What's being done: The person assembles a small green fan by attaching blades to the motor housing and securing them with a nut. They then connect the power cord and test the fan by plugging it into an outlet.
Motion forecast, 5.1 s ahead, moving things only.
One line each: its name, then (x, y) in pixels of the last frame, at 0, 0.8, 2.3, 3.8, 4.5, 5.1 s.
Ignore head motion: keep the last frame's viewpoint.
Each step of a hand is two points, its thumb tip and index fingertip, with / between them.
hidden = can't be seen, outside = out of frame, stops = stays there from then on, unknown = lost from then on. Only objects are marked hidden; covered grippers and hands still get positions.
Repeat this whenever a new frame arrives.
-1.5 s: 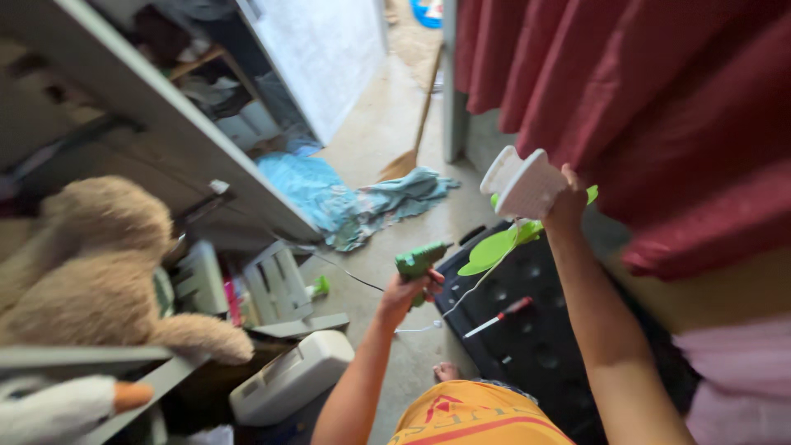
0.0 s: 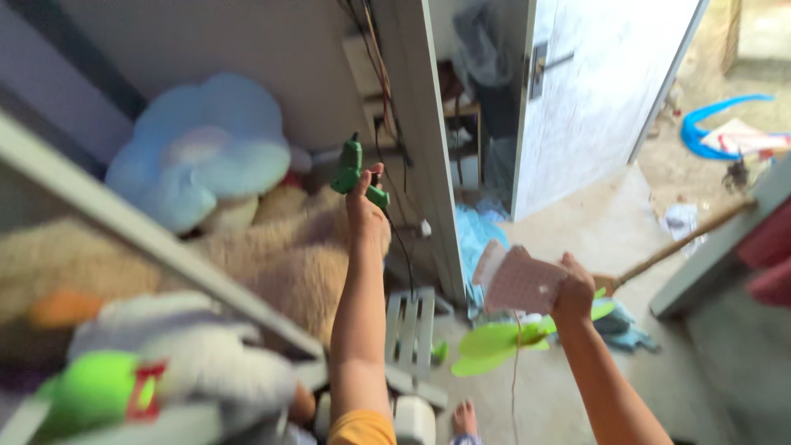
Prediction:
green hot glue gun: (352, 171) (368, 139) outside outside outside outside
small white clip fan with green blades: (522, 294) (512, 255) outside outside outside outside
left hand: (367, 176)/(363, 168) (384, 146)/(384, 150) outside outside outside outside
right hand: (571, 259)/(560, 267) (558, 227)/(550, 233) outside outside outside outside

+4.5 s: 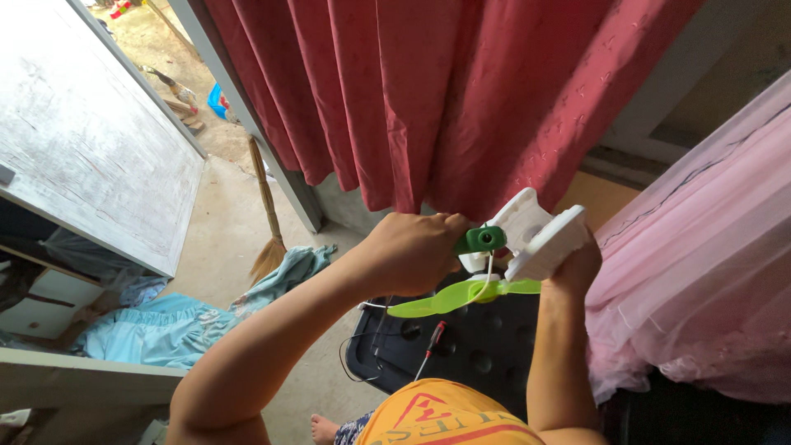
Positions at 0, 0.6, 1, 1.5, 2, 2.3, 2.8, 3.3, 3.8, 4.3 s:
green hot glue gun: (480, 240) (479, 239) (475, 240) (413, 229) (395, 254) (392, 262) (386, 260) (385, 262) (379, 261) (394, 260)
small white clip fan with green blades: (525, 252) (519, 245) (516, 245) (488, 247) (491, 282) (483, 285) (481, 283) (477, 280) stops
left hand: (456, 269)/(459, 236) (456, 271)/(454, 237) (447, 267)/(446, 242) (410, 267)/(398, 236) (383, 284)/(378, 275) (381, 291)/(371, 279) (380, 291)/(364, 276) (375, 290)/(359, 273) (369, 292)/(361, 280) (384, 289)/(373, 280)
right hand: (588, 223)/(575, 218) (576, 213)/(561, 208) (571, 216)/(557, 206) (520, 203)/(509, 207) (474, 206)/(475, 234) (462, 210)/(466, 240) (461, 207)/(465, 238) (459, 205)/(463, 234) stops

